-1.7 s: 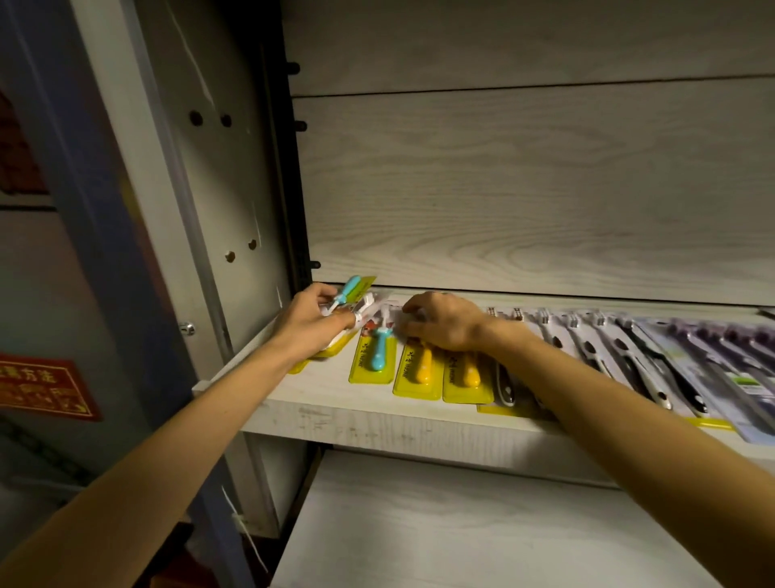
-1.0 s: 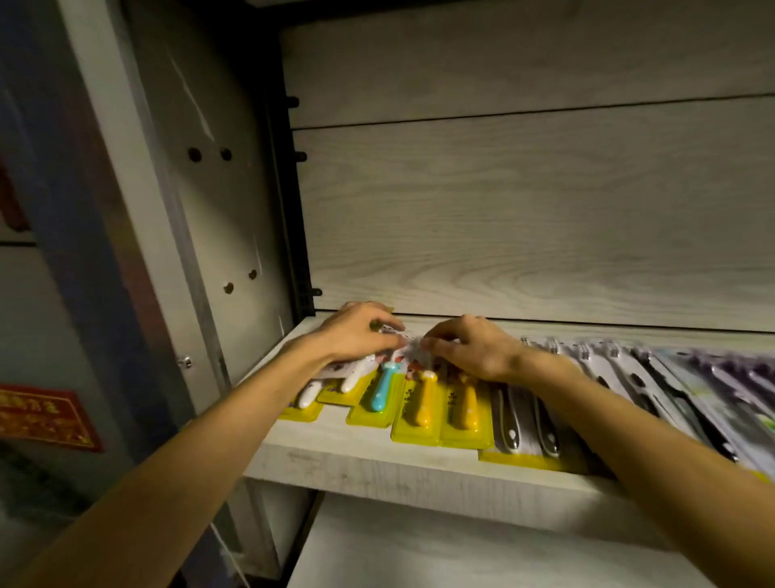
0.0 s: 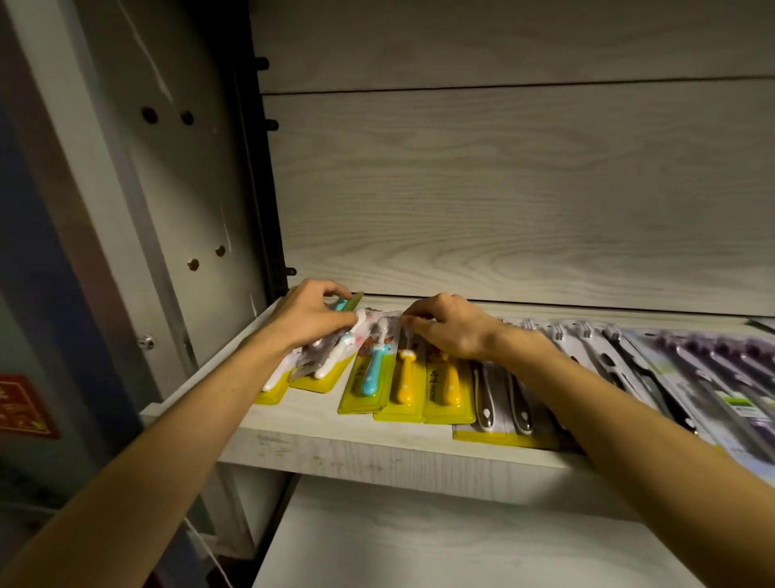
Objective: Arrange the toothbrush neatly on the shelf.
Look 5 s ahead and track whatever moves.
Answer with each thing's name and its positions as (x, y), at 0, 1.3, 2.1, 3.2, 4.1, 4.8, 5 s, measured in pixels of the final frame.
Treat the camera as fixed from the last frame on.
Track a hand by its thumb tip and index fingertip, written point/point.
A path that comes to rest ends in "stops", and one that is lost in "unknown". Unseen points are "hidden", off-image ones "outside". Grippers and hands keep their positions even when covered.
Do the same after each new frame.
teal children's toothbrush pack: (339, 309) (359, 347) (440, 322) (361, 355) (346, 356) stops
white children's toothbrush pack: (335, 354) (335, 354) (338, 352) (319, 353) stops
white children's toothbrush pack: (280, 370) (280, 370) (280, 370) (280, 370) (280, 370) (267, 352) (283, 354)
left hand: (359, 319)/(354, 300) (373, 304)/(385, 304) (362, 320)/(372, 304) (358, 303)/(354, 317) (345, 310)/(344, 315) (297, 305)/(299, 296) (315, 303)/(318, 298)
right hand: (405, 315)/(404, 322) (407, 335)/(397, 302) (435, 335)/(463, 310) (386, 312)/(389, 311) (380, 322)/(385, 322) stops

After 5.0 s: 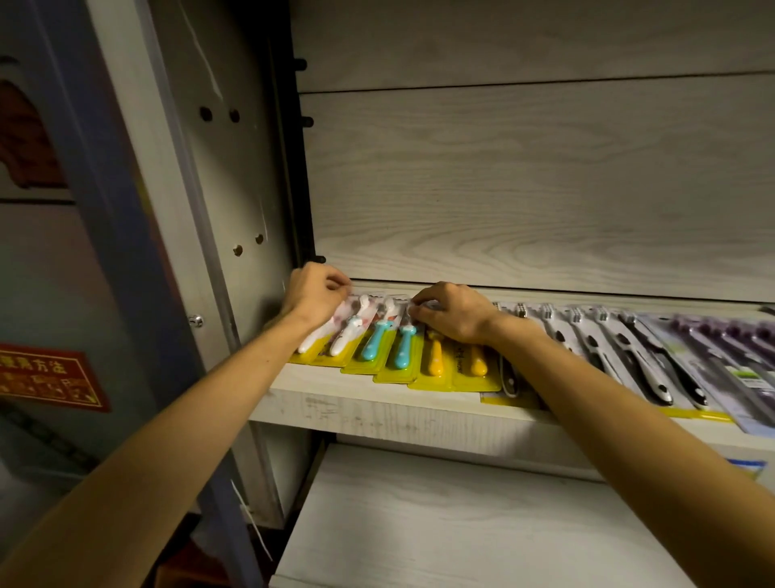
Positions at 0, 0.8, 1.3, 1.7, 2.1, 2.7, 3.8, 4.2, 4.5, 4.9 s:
teal children's toothbrush pack: (377, 335) (384, 330) (383, 344) (355, 339) (352, 340) (349, 328) (343, 344) (338, 344) (335, 344) (332, 343)
teal children's toothbrush pack: (403, 342) (408, 349) (406, 355) (377, 350) (373, 348) (376, 337) (366, 350) (362, 347) (360, 347) (356, 348)
yellow children's toothbrush pack: (435, 350) (434, 358) (435, 355) (406, 350) (403, 348) (404, 348) (391, 340) stops
yellow children's toothbrush pack: (476, 358) (475, 369) (468, 342) (442, 338) (435, 340) (438, 351) (431, 331) (425, 328) stops
white children's toothbrush pack: (349, 330) (360, 316) (356, 327) (332, 320) (323, 321) (317, 331) (319, 324) (318, 323) (315, 324) (309, 324)
white children's toothbrush pack: (320, 332) (333, 319) (323, 329) (305, 322) (295, 323) (289, 341) (296, 323) (295, 321) (291, 322) (285, 321)
left hand: (346, 288)/(348, 284) (404, 340)/(392, 305) (407, 359)/(397, 320) (380, 355)/(375, 324) (389, 358)/(368, 321) (404, 362)/(375, 363) (365, 370)/(355, 320) (355, 367)/(351, 323) (348, 364)/(346, 329) (341, 366)/(351, 326)
right hand: (410, 306)/(411, 308) (434, 342)/(439, 325) (433, 378)/(439, 345) (411, 370)/(417, 341) (421, 368)/(422, 336) (443, 374)/(432, 339) (369, 372)/(387, 330) (367, 369)/(391, 329) (370, 371)/(388, 330) (375, 361)/(380, 343)

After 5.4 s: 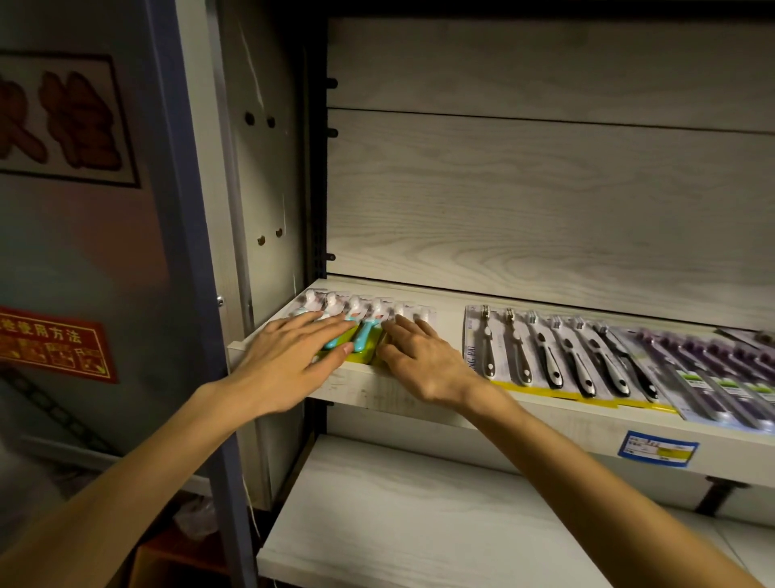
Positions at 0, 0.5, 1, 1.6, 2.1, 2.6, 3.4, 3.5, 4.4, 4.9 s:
yellow children's toothbrush pack: (420, 320) (419, 323) (420, 323) (417, 339) stops
row of black-and-white toothbrush packs: (561, 354) (561, 354) (561, 354) (533, 352) (537, 352) (534, 354) (514, 352) stops
row of purple toothbrush packs: (714, 377) (714, 377) (714, 377) (714, 377) (714, 377) (714, 377) (714, 387) (714, 387) (725, 387) outside
left hand: (346, 346)/(352, 316) (344, 350)/(354, 327) (354, 341)/(353, 320) (536, 357)/(525, 323) (559, 386)/(536, 337) (579, 400)/(538, 351) outside/(743, 364) outside/(745, 366) outside outside
right hand: (380, 343)/(381, 324) (375, 352)/(372, 320) (370, 352)/(369, 318) (549, 348)/(550, 317) (553, 366)/(540, 348) (559, 378)/(550, 344) outside/(754, 362) (772, 377)/(744, 357) outside outside

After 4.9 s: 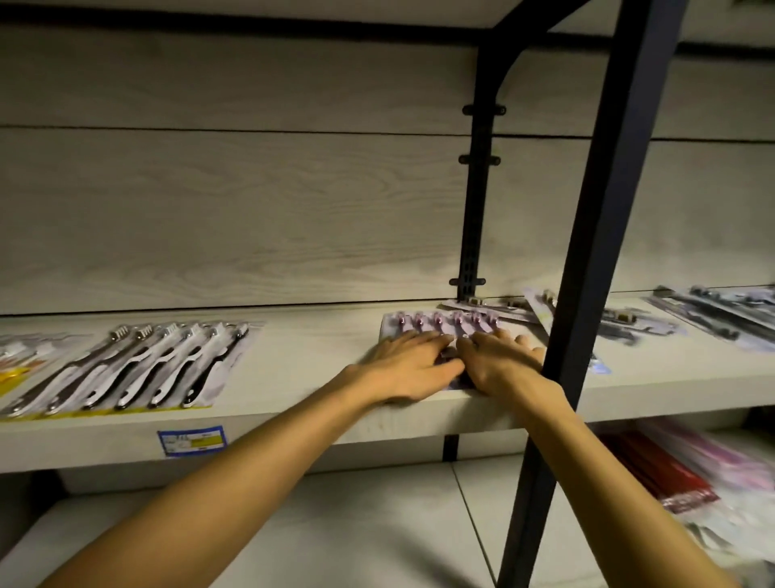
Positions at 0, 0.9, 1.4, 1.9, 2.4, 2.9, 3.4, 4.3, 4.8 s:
yellow children's toothbrush pack: outside outside outside outside outside outside outside outside (5, 377)
yellow children's toothbrush pack: (18, 372) (18, 372) (18, 372) (18, 372) (18, 372) (18, 372) (19, 365) (69, 360) (67, 357)
row of black-and-white toothbrush packs: (137, 367) (137, 367) (137, 367) (158, 361) (193, 362) stops
row of purple toothbrush packs: (451, 344) (386, 348) (353, 353) (379, 350) stops
brown toothbrush in pale blue pack: (555, 325) (588, 337) stops
left hand: (459, 361)/(450, 359) (393, 367)/(382, 335) (350, 349)/(340, 319) (141, 367)/(142, 334) (185, 373)/(183, 340) outside/(10, 340) outside outside outside
right hand: (455, 340)/(463, 346) (414, 347)/(412, 345) (380, 338)/(385, 331) (154, 385)/(186, 359) (209, 374)/(233, 373) (30, 370)/(57, 335) outside outside/(14, 365) outside/(53, 365)

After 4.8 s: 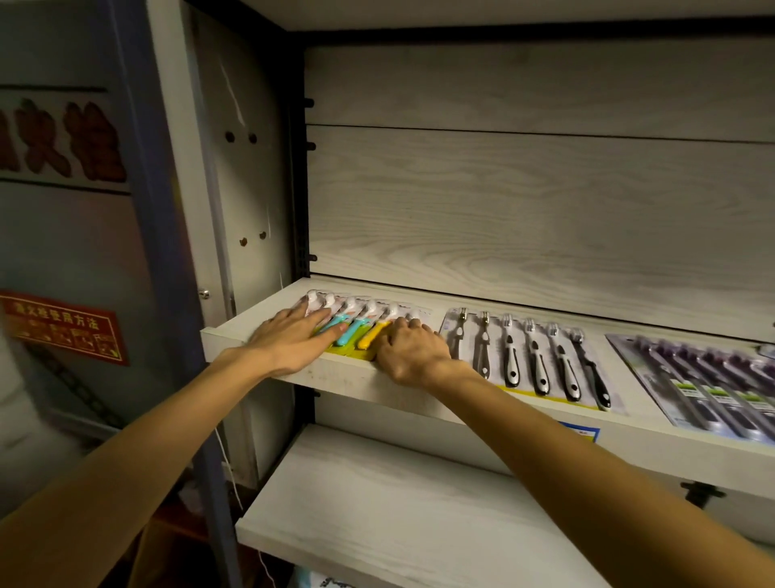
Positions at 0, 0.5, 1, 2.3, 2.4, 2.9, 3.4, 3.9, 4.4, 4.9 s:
left hand: (341, 326)/(329, 303) (334, 329)/(326, 303) (330, 348)/(325, 315) outside outside outside outside outside outside outside
right hand: (381, 335)/(401, 327) (363, 338)/(373, 309) (358, 351)/(365, 325) outside outside outside outside outside outside outside

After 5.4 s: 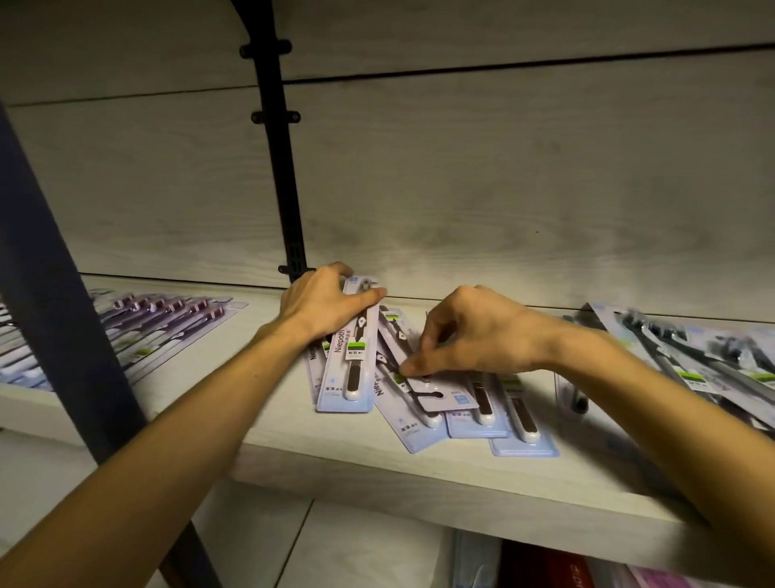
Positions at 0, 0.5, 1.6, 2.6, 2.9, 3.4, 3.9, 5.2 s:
brown toothbrush in pale blue pack: (354, 347) (345, 327) (374, 366) (405, 363) (424, 364) (433, 362) (446, 371) (406, 372)
brown toothbrush in pale blue pack: (424, 364) (415, 323) (405, 382) (438, 361) (454, 360) (467, 364) (485, 372) (447, 378)
brown toothbrush in pale blue pack: (476, 390) (476, 390) (483, 371) (513, 396) (513, 396) (513, 396) (513, 396) (518, 405)
brown toothbrush in pale blue pack: (517, 398) (517, 398) (517, 398) (524, 395) (529, 395) (539, 407) stops
brown toothbrush in pale blue pack: (403, 390) (403, 390) (403, 390) (403, 390) (403, 390) (403, 390) (411, 402) (325, 376)
brown toothbrush in pale blue pack: (317, 360) (317, 360) (317, 360) (317, 360) (317, 360) (342, 368) (325, 365) (280, 360)
left hand: (385, 284)/(353, 272) (381, 257)/(357, 252) (415, 295)/(389, 293) (444, 310)/(431, 308) (446, 302)/(443, 297) (389, 323)/(362, 315) (370, 340)/(379, 322) (325, 300)/(315, 307)
right hand: (398, 370)/(427, 363) (469, 310)/(457, 293) (432, 328)/(433, 323) (482, 308)/(467, 296) (478, 302)/(470, 295) (413, 316)/(419, 303) (418, 344)/(418, 308) (421, 339)/(435, 341)

